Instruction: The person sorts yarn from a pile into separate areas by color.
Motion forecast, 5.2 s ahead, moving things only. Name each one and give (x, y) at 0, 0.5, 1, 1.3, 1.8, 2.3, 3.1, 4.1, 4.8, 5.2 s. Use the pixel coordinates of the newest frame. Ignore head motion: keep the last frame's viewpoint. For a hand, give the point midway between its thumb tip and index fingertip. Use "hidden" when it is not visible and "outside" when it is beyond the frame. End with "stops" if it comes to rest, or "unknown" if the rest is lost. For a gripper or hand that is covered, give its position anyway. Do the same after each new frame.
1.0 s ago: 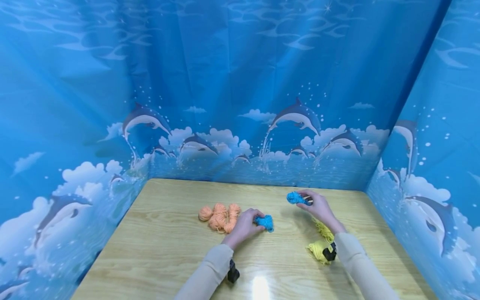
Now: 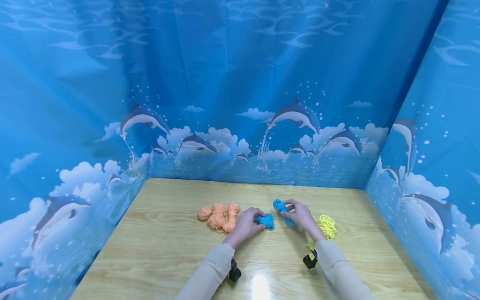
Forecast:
wound yellow yarn ball: (311, 247) (311, 247) (311, 247) (311, 247) (311, 247) (311, 247) (311, 247) (321, 249) (322, 249) (321, 238)
left hand: (265, 222) (266, 221) (266, 221) (264, 219) (265, 216) (271, 218) (301, 226) (325, 250) (325, 250) (324, 240)
right hand: (282, 209) (278, 213) (279, 213) (283, 211) (288, 207) (305, 206) (322, 221) (322, 224) stops

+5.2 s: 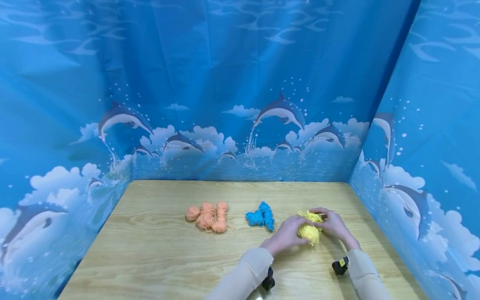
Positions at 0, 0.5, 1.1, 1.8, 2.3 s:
wound yellow yarn ball: (308, 233) (304, 219) (298, 216) stops
left hand: (311, 234) (305, 219) (299, 216) stops

